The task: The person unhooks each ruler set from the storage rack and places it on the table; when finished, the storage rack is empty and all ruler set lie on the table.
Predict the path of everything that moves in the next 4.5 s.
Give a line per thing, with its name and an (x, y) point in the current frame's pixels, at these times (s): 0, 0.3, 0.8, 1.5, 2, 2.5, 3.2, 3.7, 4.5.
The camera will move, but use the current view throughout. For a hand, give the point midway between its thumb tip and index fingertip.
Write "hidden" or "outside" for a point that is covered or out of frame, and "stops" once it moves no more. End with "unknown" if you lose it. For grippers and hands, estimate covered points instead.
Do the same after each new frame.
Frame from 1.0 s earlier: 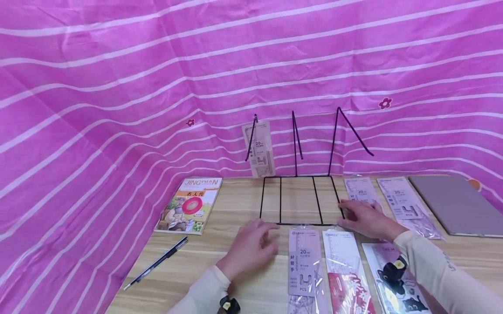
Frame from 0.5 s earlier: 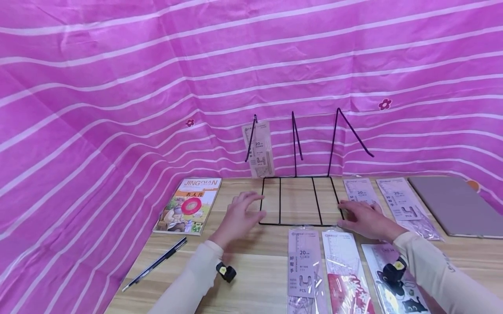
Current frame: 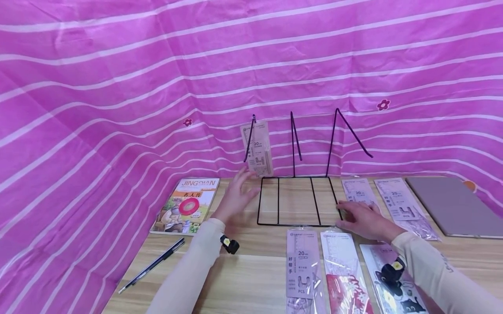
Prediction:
pale pink ruler set in clear plastic packet: (256, 149) (256, 149) (259, 150) (257, 160) (250, 179) (248, 201) (251, 242) (257, 266) (259, 270)
left hand: (255, 181) (255, 167) (251, 161) (246, 163) (235, 181) (232, 204) (235, 243) (246, 260) (248, 264)

